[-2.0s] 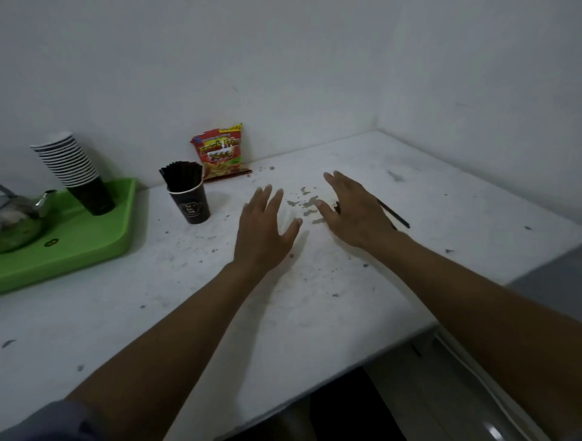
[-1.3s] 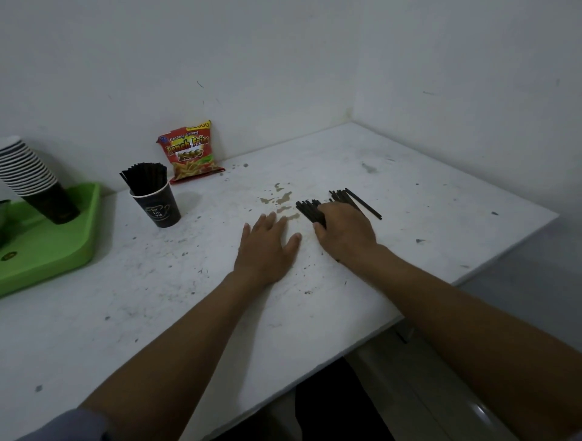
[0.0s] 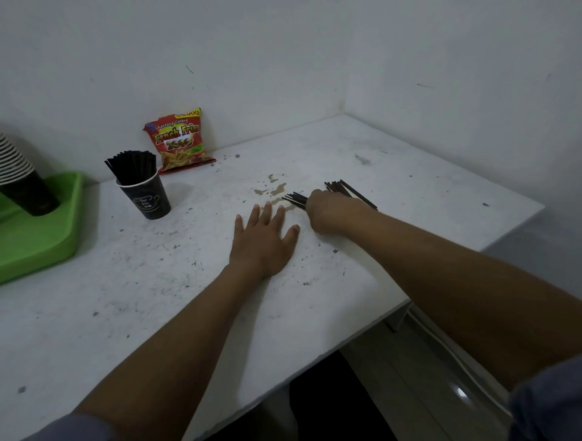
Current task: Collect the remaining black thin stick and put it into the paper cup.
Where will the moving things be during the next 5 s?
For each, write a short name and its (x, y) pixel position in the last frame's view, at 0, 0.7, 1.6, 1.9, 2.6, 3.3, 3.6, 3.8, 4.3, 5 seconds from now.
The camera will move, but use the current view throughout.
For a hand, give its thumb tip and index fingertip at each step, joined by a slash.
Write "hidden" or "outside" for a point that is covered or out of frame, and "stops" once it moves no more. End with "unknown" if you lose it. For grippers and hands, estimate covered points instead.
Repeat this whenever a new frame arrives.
bundle of thin black sticks: (303, 202) (302, 196) (261, 153) (260, 164) (266, 205) (264, 206) (262, 198) (260, 208) (217, 180) (143, 146)
left hand: (297, 224)/(282, 203) (296, 225)/(281, 204) (253, 233)/(284, 239) (249, 235)/(281, 240) (247, 238)/(277, 246) (247, 238)/(277, 245) (242, 239)/(272, 245) (241, 240)/(270, 246) (189, 219)/(216, 227) (160, 198)/(139, 173)
right hand: (320, 216)/(321, 208) (315, 211)/(316, 200) (237, 136)/(249, 165) (231, 152)/(236, 170) (231, 159)/(251, 187) (232, 156)/(247, 177) (234, 145)/(253, 172) (229, 165)/(238, 181) (198, 131)/(214, 160) (147, 99)/(132, 133)

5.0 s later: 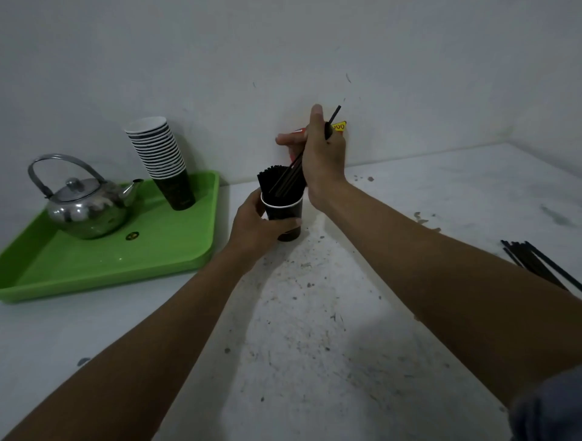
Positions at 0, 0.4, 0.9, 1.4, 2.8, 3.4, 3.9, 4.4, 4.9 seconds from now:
bundle of thin black sticks: (298, 164) (291, 163) (289, 178) (288, 183) hidden hidden hidden hidden hidden
bundle of thin black sticks: (540, 266) (540, 266) (540, 266) (540, 266) (525, 268) (537, 274) (534, 268) (542, 241) (544, 207)
left hand: (298, 222)/(280, 189) (300, 218)/(278, 192) (299, 218)/(278, 195) (299, 219)/(277, 198) (496, 290)/(457, 245) (515, 298)/(467, 248) (514, 297)/(466, 249) (514, 297)/(467, 251) (468, 277)/(503, 290)
right hand: (317, 113)/(287, 147) (309, 107)/(295, 140) (277, 153)/(271, 165) (288, 150)/(278, 150) (526, 288)/(560, 252) (536, 287)/(562, 261) (538, 276)/(549, 281) (566, 243)/(546, 258) (561, 177)/(580, 221)

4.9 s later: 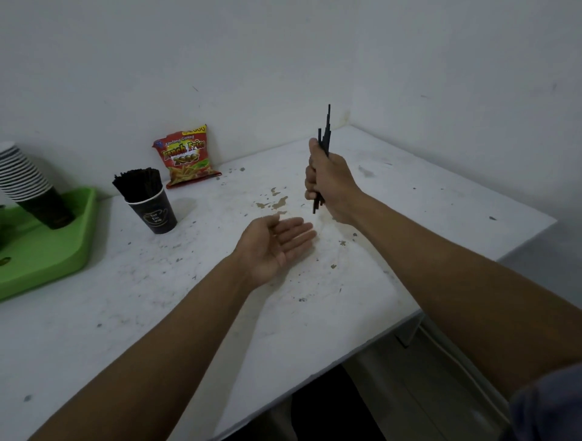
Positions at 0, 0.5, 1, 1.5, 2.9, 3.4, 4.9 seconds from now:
bundle of thin black sticks: (322, 164) (278, 200) (275, 210) (266, 219) (136, 157) (138, 178) hidden
left hand: (282, 222)/(308, 226) (264, 236)/(293, 241) (260, 241)/(288, 246) (254, 246)/(281, 250) (166, 218)/(152, 199) (166, 216)/(150, 200) (142, 215)/(141, 199)
right hand: (309, 141)/(321, 167) (258, 169)/(261, 192) (247, 170)/(258, 189) (266, 145)/(253, 190) (124, 121)/(143, 141) (134, 153)/(133, 172) (159, 211)/(163, 189)

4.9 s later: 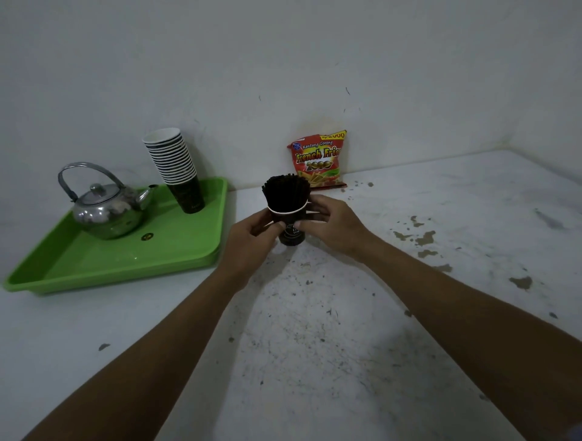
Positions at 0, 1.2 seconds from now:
black paper cup of sticks: (289, 222) (254, 176)
left hand: (279, 223)/(279, 205) (250, 179)/(258, 171)
right hand: (296, 222)/(299, 197) (259, 185)/(264, 165)

